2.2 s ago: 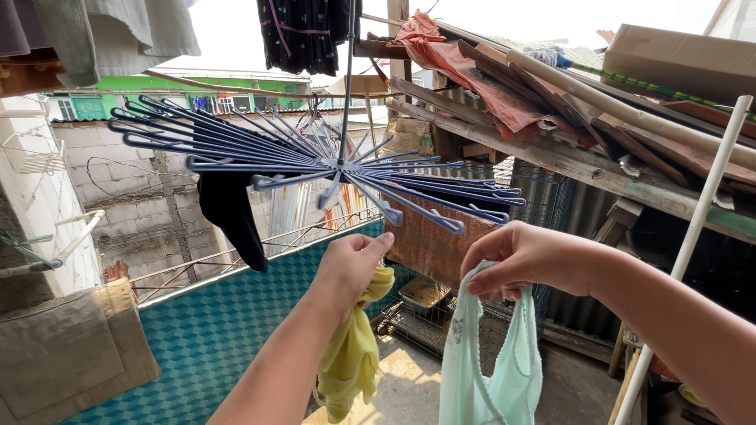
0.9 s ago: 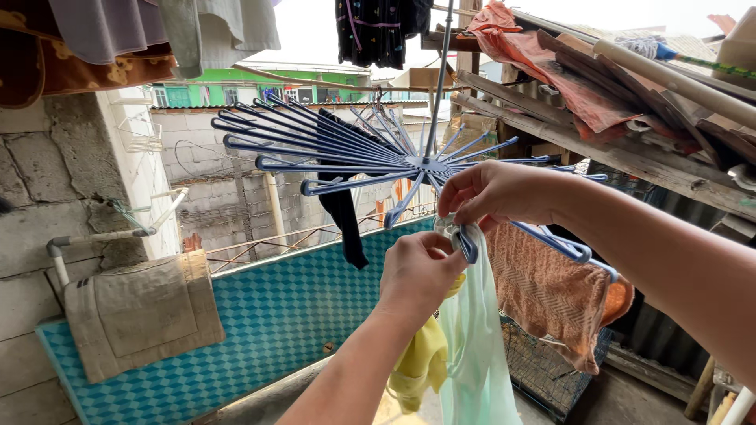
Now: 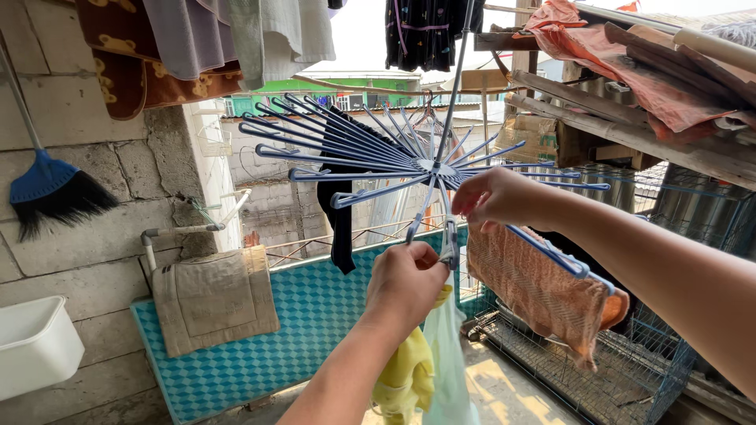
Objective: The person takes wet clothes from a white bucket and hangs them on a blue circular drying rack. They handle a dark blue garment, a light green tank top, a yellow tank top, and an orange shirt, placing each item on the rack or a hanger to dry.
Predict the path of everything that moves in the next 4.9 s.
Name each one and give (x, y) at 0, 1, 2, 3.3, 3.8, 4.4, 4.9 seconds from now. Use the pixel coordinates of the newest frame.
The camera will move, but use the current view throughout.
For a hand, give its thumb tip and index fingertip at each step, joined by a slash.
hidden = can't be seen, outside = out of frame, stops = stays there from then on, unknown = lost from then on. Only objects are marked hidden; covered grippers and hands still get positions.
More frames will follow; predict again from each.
blue circular drying rack: (436, 170) (465, 174) stops
mint green tank top: (449, 354) (423, 367) (515, 365) stops
yellow tank top: (405, 372) (378, 387) (350, 339) (376, 364) (448, 392) (468, 385) (448, 378)
left hand: (447, 263)/(436, 269) (451, 270)/(417, 256) (355, 236)/(348, 237) (337, 308)/(334, 301) (408, 357)/(408, 350) (457, 384)/(454, 376) (412, 303)/(408, 292)
right hand: (468, 225)/(454, 218) (445, 245)/(431, 236) (432, 229)/(422, 229) (441, 295)/(426, 312) (445, 275)/(451, 301) (508, 284)/(506, 304) (601, 306)/(600, 317)

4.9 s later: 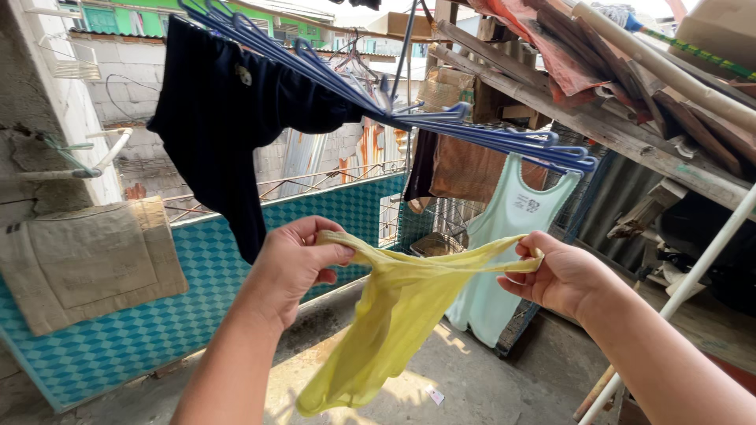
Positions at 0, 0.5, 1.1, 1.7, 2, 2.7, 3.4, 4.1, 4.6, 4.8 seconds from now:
blue circular drying rack: (390, 119) (390, 119) (390, 119) (390, 119) (390, 119) (390, 119) (390, 119) (504, 87) (538, 72) (605, 70)
yellow tank top: (390, 319) (407, 314) (455, 307) (496, 304) (486, 325) (519, 303) (541, 262) (640, 228) (596, 243) (604, 244)
left hand: (352, 249)/(347, 239) (358, 184)/(365, 189) (459, 217)/(460, 203) (520, 198)/(490, 168) (515, 216)/(502, 211) (515, 223)/(502, 218) (559, 179)/(540, 172) (565, 64)/outside (427, 70)/(401, 44) (411, 126)/(396, 143)
right hand: (521, 239)/(520, 249) (493, 190)/(488, 198) (522, 192)/(508, 186) (518, 198)/(496, 172) (517, 223)/(517, 191) (516, 230)/(515, 231) (574, 172)/(567, 171) (646, 143)/(636, 146) (614, 163)/(606, 162) (605, 169)/(597, 166)

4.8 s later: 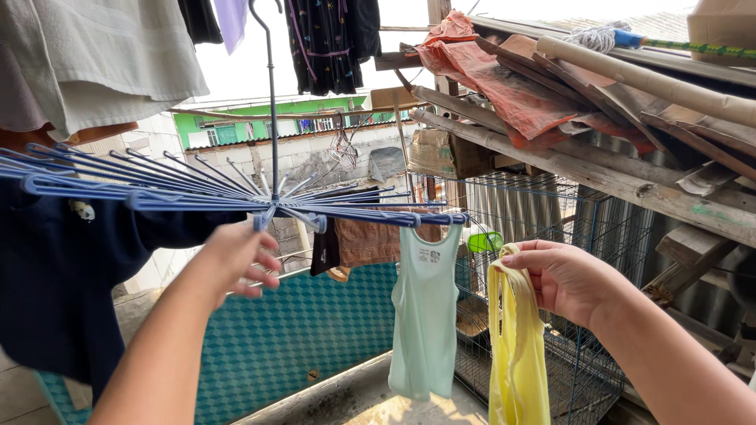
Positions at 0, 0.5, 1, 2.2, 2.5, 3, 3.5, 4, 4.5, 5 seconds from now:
blue circular drying rack: (275, 205) (275, 205) (291, 205) (260, 207) (265, 211) (283, 209) (298, 211) (296, 207) (294, 204) (298, 198)
yellow tank top: (517, 354) (530, 360) (588, 388) (368, 383) (359, 369) (346, 375) (365, 371) (386, 373) (369, 369) (386, 378)
left hand: (270, 232)/(273, 246) (435, 275)/(431, 264) (406, 243)/(366, 194) (266, 326)/(262, 294) (258, 334)/(259, 298) (248, 338)/(256, 305) (264, 340)/(272, 310) (293, 330)/(292, 303) (299, 329)/(294, 305) (327, 309)/(311, 281)
right hand: (507, 256)/(506, 252) (548, 243)/(551, 237) (550, 275)/(551, 264) (347, 274)/(338, 272) (338, 267)/(332, 264) (335, 243)/(333, 242) (357, 308)/(359, 272) (357, 262)/(361, 258) (384, 309)/(384, 281) (386, 293)/(388, 271)

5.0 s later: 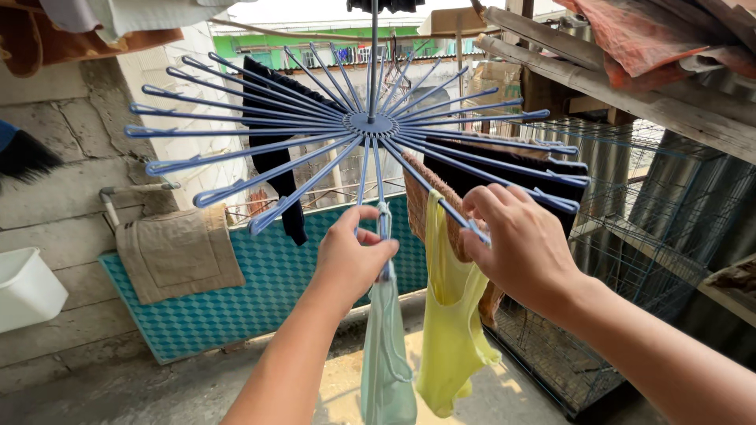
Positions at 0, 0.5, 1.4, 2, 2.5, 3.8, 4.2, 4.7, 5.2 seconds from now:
blue circular drying rack: (371, 123) (358, 141) stops
yellow tank top: (452, 319) (478, 230) stops
left hand: (394, 243)/(376, 214) (277, 281)/(300, 295) (172, 421)/(183, 422) outside outside outside outside outside outside
right hand: (464, 234)/(470, 211) (306, 358)/(295, 332) outside/(296, 418) outside outside outside outside (342, 424)/outside (339, 418)/(338, 423)

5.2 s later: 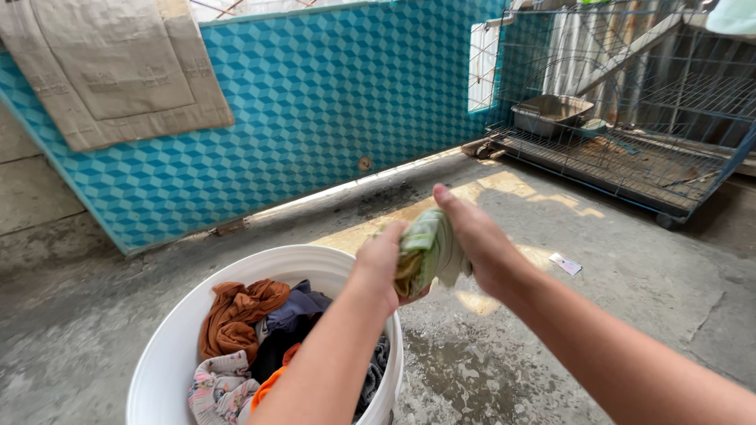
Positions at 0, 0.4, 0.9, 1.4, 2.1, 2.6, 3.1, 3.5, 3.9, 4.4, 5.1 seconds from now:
pale green underwear: (431, 246) (373, 184) outside outside hidden hidden hidden hidden hidden hidden hidden
pale yellow underwear: (408, 275) (303, 102) hidden hidden hidden hidden hidden hidden hidden hidden hidden
left hand: (405, 225)/(416, 236) (336, 155)/(333, 145) outside unknown
right hand: (443, 192)/(429, 218) (394, 147)/(384, 155) outside outside unknown

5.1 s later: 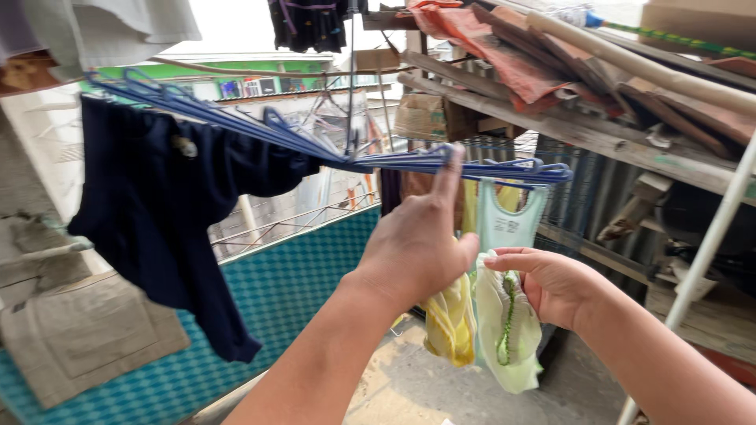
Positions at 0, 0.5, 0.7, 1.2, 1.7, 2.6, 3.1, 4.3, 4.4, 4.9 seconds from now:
blue circular drying rack: (350, 163) (359, 158) (359, 154) (359, 154) (359, 154) (333, 156) (306, 150) (339, 145) (341, 145) (339, 138)
pale green underwear: (508, 325) (548, 329) (535, 332) (461, 333) (353, 271) (358, 252) (388, 268) (382, 269) (381, 267) (358, 270)
pale yellow underwear: (449, 321) (331, 289) (273, 313) (320, 353) (269, 346) (343, 352) (340, 341) (357, 347) (353, 344) (333, 350)
left hand: (469, 242)/(443, 146) (324, 215)/(275, 154) (279, 240)/(247, 188) (334, 272)/(328, 257) (276, 268)/(280, 265) (338, 263)/(349, 271) (338, 258)/(345, 265) (354, 269)/(353, 277) (346, 267)/(346, 278) (320, 268)/(327, 279)
right hand: (492, 259)/(491, 252) (525, 272)/(519, 268) (508, 277)/(499, 272) (448, 287)/(427, 276) (340, 231)/(331, 222) (337, 226)/(326, 216) (346, 236)/(330, 228) (353, 236)/(345, 225) (357, 224)/(347, 217) (344, 259)/(336, 235)

